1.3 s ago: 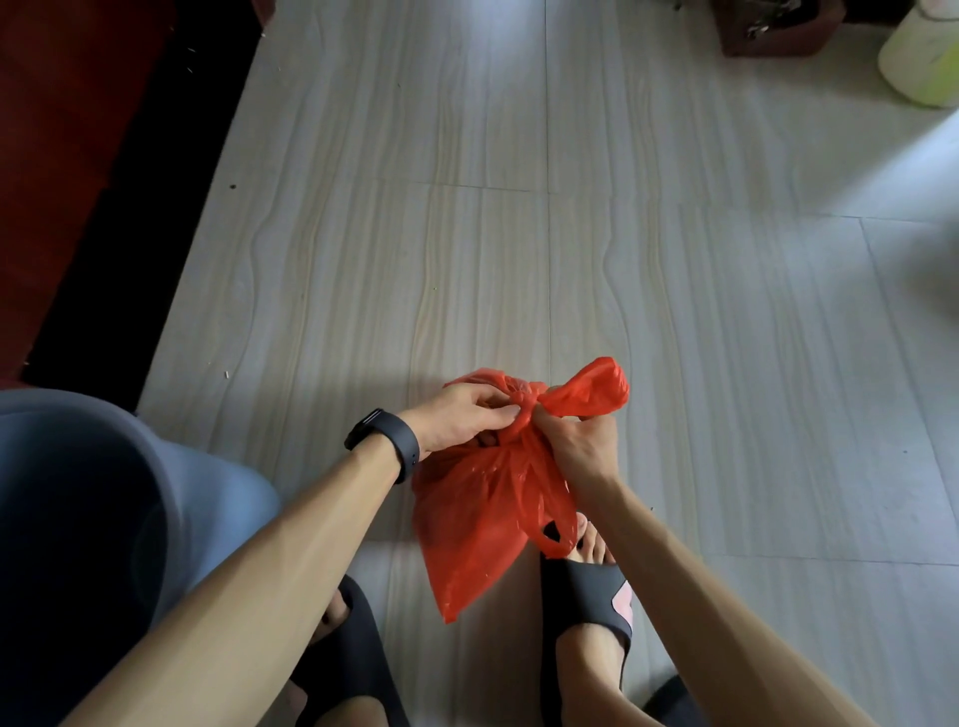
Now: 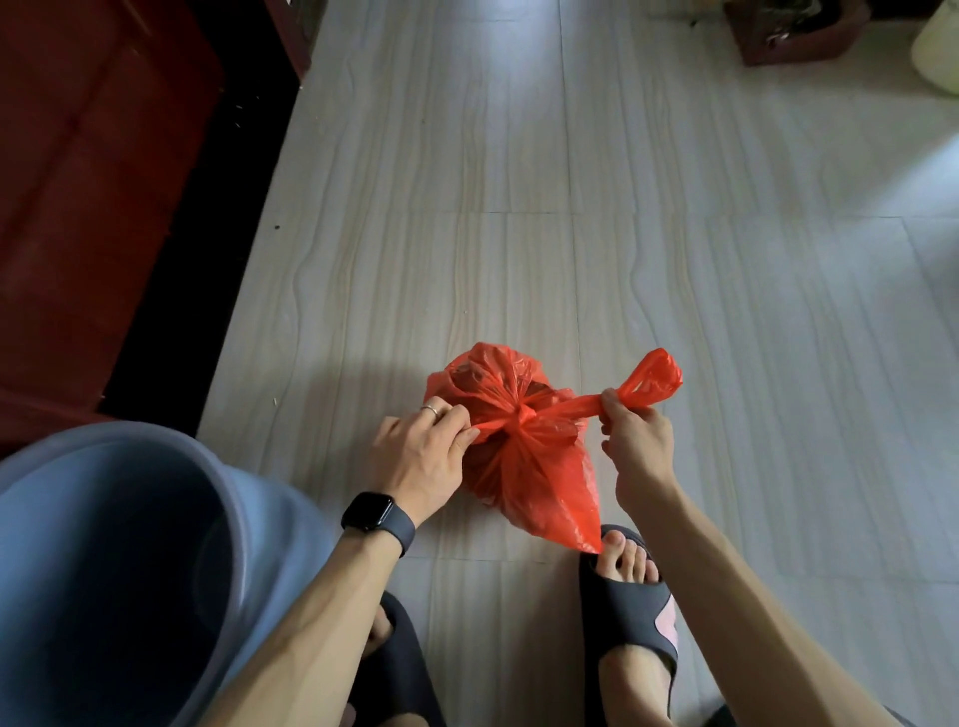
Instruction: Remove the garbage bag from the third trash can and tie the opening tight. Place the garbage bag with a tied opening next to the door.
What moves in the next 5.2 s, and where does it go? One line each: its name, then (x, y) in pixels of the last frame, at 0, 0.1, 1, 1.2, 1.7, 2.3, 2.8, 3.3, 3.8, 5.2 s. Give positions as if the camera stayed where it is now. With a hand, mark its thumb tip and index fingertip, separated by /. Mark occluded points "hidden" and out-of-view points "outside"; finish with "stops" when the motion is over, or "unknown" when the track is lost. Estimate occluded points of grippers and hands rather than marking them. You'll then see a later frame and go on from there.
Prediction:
red plastic garbage bag: (524, 445) (528, 446) (531, 468) (522, 475) (504, 466) (470, 429) (473, 400) (526, 230) hidden hidden
left hand: (471, 425)/(455, 435) (474, 430)/(459, 438) (529, 415)/(525, 417) (512, 425)/(506, 430) (483, 421)/(472, 425) (472, 439)/(472, 358) (479, 426)/(470, 354) (465, 254)/(454, 287) unknown
right hand: (607, 391)/(599, 407) (620, 393)/(610, 408) (597, 379)/(591, 384) (586, 399)/(592, 399) (559, 375)/(533, 389) (524, 321)/(516, 332) (509, 348)/(505, 356) (575, 71)/(573, 119) unknown

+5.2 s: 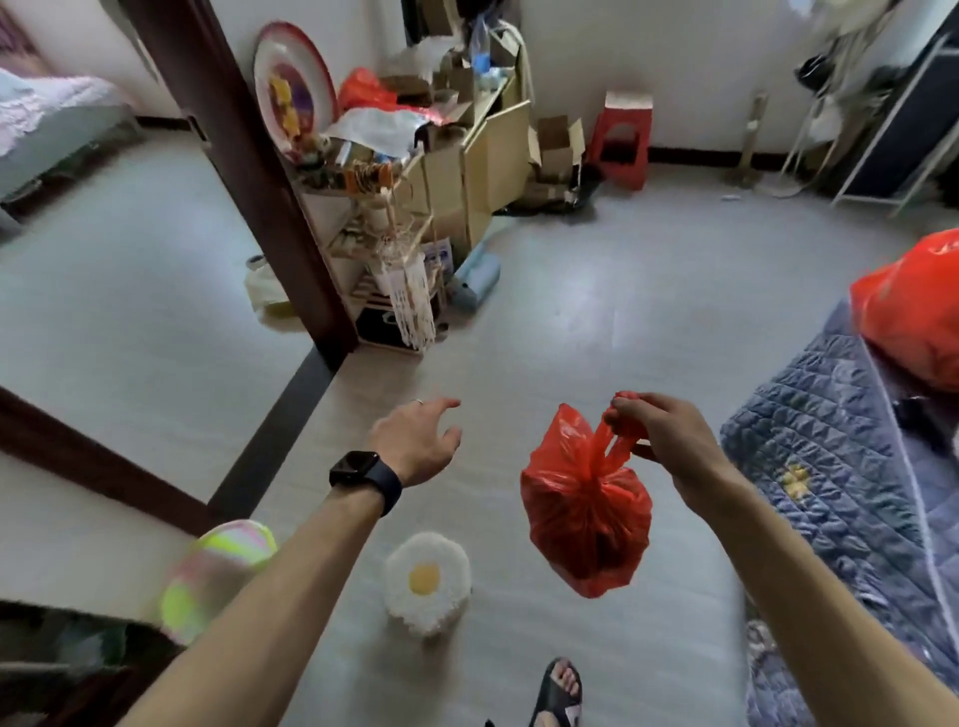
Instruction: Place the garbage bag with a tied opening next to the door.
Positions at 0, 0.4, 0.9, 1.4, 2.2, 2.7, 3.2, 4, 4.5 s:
red plastic garbage bag: (586, 502) (657, 295) (687, 179) (786, 119) outside outside outside outside outside
left hand: (457, 429)/(454, 402) (536, 254)/(533, 242) (633, 132)/(633, 129) (728, 93)/(727, 94) (940, 66)/(943, 70) outside outside outside outside
right hand: (615, 401)/(606, 406) (676, 229)/(667, 241) (744, 122)/(731, 132) (823, 84)/(813, 90) outside outside outside outside outside

